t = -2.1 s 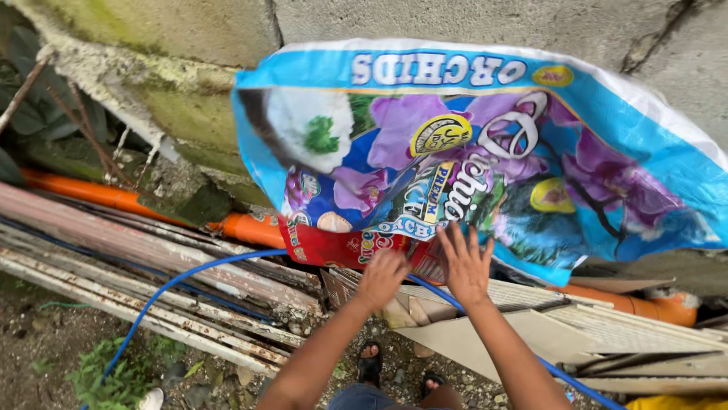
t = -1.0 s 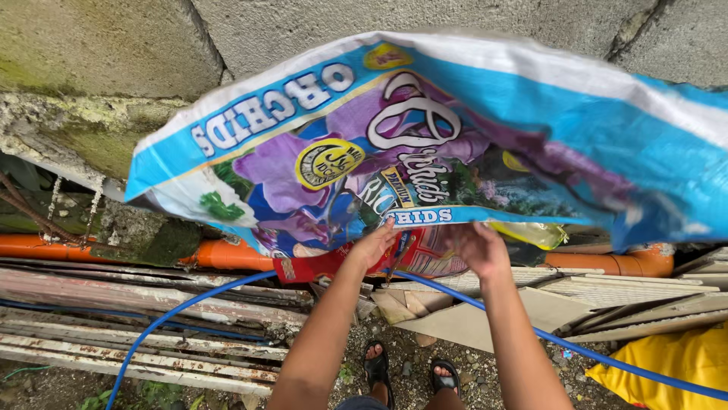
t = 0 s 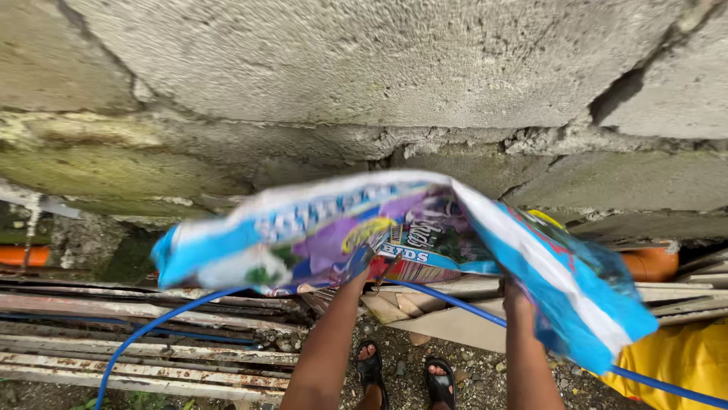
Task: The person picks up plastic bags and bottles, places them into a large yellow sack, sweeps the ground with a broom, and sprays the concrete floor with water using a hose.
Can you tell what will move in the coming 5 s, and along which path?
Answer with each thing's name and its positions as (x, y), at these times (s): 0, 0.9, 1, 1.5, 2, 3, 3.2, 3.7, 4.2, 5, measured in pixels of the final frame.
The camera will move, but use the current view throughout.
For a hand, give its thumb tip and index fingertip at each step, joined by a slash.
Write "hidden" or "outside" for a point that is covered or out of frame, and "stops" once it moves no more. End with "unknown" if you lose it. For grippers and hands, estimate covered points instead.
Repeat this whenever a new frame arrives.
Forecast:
blue Orchids rice sack: (409, 233) (403, 282) (408, 277) (451, 248) (423, 244) (433, 272) (409, 275) (364, 267) (407, 264) (431, 261)
left hand: (384, 242)/(366, 224) (370, 275)/(343, 256) (363, 289)/(337, 275) (322, 270)/(292, 257) (304, 264)/(266, 265) (290, 254)/(277, 243) (278, 254)/(266, 244) (437, 318)/(449, 296) (444, 292)/(453, 274) (333, 283)/(320, 281)
right hand: (519, 254)/(520, 250) (554, 265)/(555, 260) (551, 250)/(551, 245) (549, 234)/(547, 229) (579, 323)/(611, 304) (503, 292)/(510, 288) (506, 293)/(516, 290) (508, 255)/(511, 247) (535, 260)/(549, 245) (422, 283)/(425, 270)

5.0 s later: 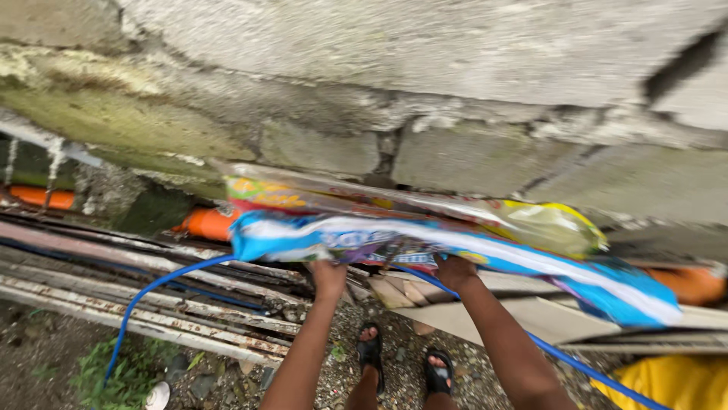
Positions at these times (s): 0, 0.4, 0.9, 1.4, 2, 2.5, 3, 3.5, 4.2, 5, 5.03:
blue Orchids rice sack: (444, 251) (450, 253) (431, 252) (430, 251) (423, 245) (415, 246) (421, 249) (549, 294) stops
left hand: (341, 261)/(329, 257) (331, 227)/(322, 219) (374, 245)/(379, 223) (376, 227)/(378, 222) (343, 209)/(348, 202) (326, 212)/(337, 189) (387, 252)/(422, 225) (474, 316)/(503, 281) outside outside outside
right hand: (432, 271)/(437, 259) (430, 290)/(431, 276) (463, 234)/(459, 223) (453, 216)/(447, 203) (512, 242)/(518, 225) (542, 246)/(541, 228) (461, 260)/(448, 212) (535, 357)/(562, 327) outside outside outside

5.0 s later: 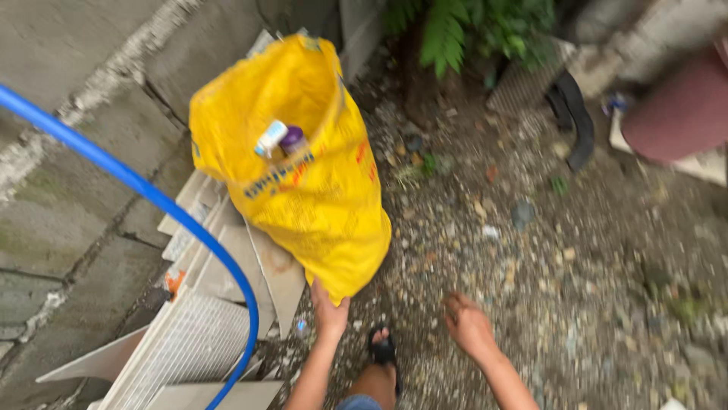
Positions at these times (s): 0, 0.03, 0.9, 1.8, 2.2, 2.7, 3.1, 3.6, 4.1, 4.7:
large yellow feed sack: (301, 171) (301, 171) (309, 154) (291, 210) (265, 233) (255, 244) (248, 244) (243, 239) stops
left hand: (347, 295)/(316, 272) (347, 287)/(313, 267) (267, 187)/(228, 210) (249, 264)/(245, 266) (199, 284)/(193, 304) (281, 226)/(247, 227) (285, 232)/(255, 235) (348, 177)/(333, 163) (493, 227)/(496, 217) (632, 254)/(640, 243)
right hand: (446, 315)/(444, 299) (446, 307)/(443, 292) (350, 116)/(348, 72) (324, 159)/(320, 164) (269, 178)/(270, 169) (275, 214)/(254, 185) (306, 188)/(292, 175) (377, 168)/(371, 158) (430, 210)/(428, 196) (594, 245)/(606, 224)

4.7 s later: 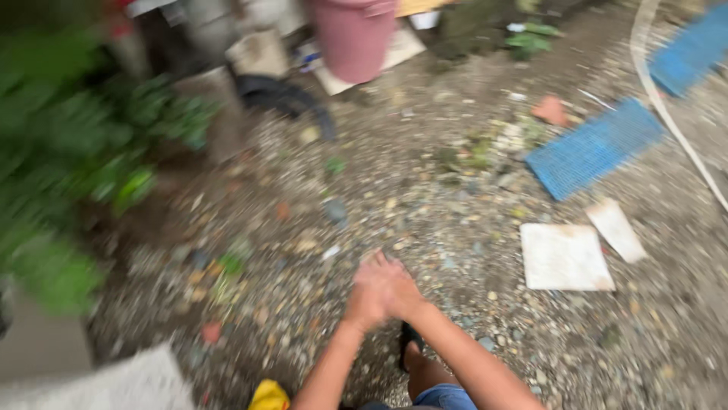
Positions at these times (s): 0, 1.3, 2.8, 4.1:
left hand: (393, 289)/(390, 269) (488, 107)/(486, 121) (423, 19)/(413, 22) outside
right hand: (370, 293)/(361, 269) (514, 147)/(521, 136) outside outside

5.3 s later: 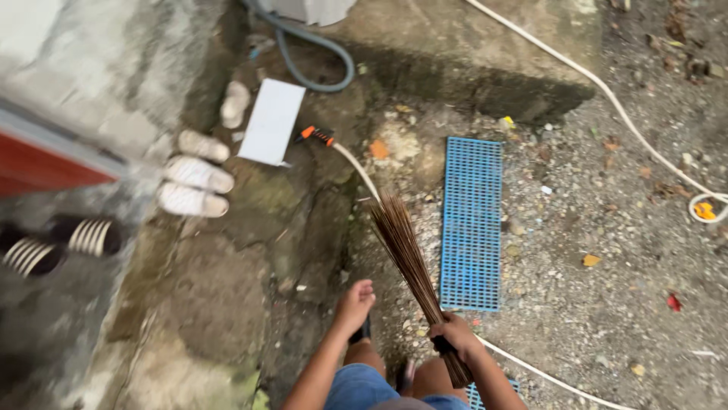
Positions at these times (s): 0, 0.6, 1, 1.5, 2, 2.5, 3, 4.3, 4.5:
brown stick broom: (419, 279) (489, 166) (461, 59) (475, 27) outside (471, 44) (439, 82) (473, 188) (486, 232)
left hand: (374, 294)/(372, 280) (407, 189)/(402, 181) (435, 121)/(429, 114) (427, 66)/(422, 63) (416, 71)/(408, 70) (474, 97)/(462, 100) (494, 162)/(484, 166) (512, 200)/(502, 205) (511, 207)/(502, 212)
right hand: (432, 331)/(432, 321) (496, 204)/(495, 204) (480, 112)/(475, 109) (490, 74)/(484, 70) (479, 50)/(468, 49) (497, 79)/(484, 81) (453, 115)/(445, 109) (493, 202)/(470, 198) (497, 220)/(478, 226)

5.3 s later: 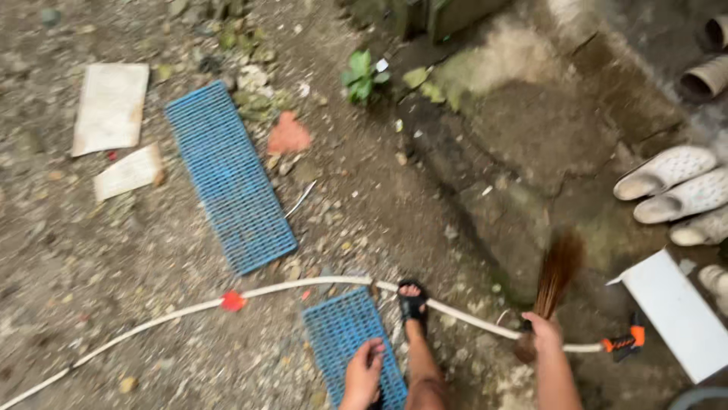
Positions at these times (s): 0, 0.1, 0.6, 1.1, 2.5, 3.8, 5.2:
brown stick broom: (549, 290) (539, 279) (593, 282) (593, 220) (444, 130) (530, 45) (332, 149)
left hand: (378, 353)/(379, 339) (386, 333)/(386, 321) (429, 274)/(427, 263) (467, 240)/(468, 229) (482, 146)/(491, 138) (486, 108)/(486, 101) (357, 207)/(350, 201)
right hand: (521, 304)/(523, 301) (505, 280)/(502, 284) (551, 282)/(556, 287) (582, 258)/(545, 288) (456, 174)/(458, 175) (526, 84)/(534, 74) (348, 169)/(351, 162)

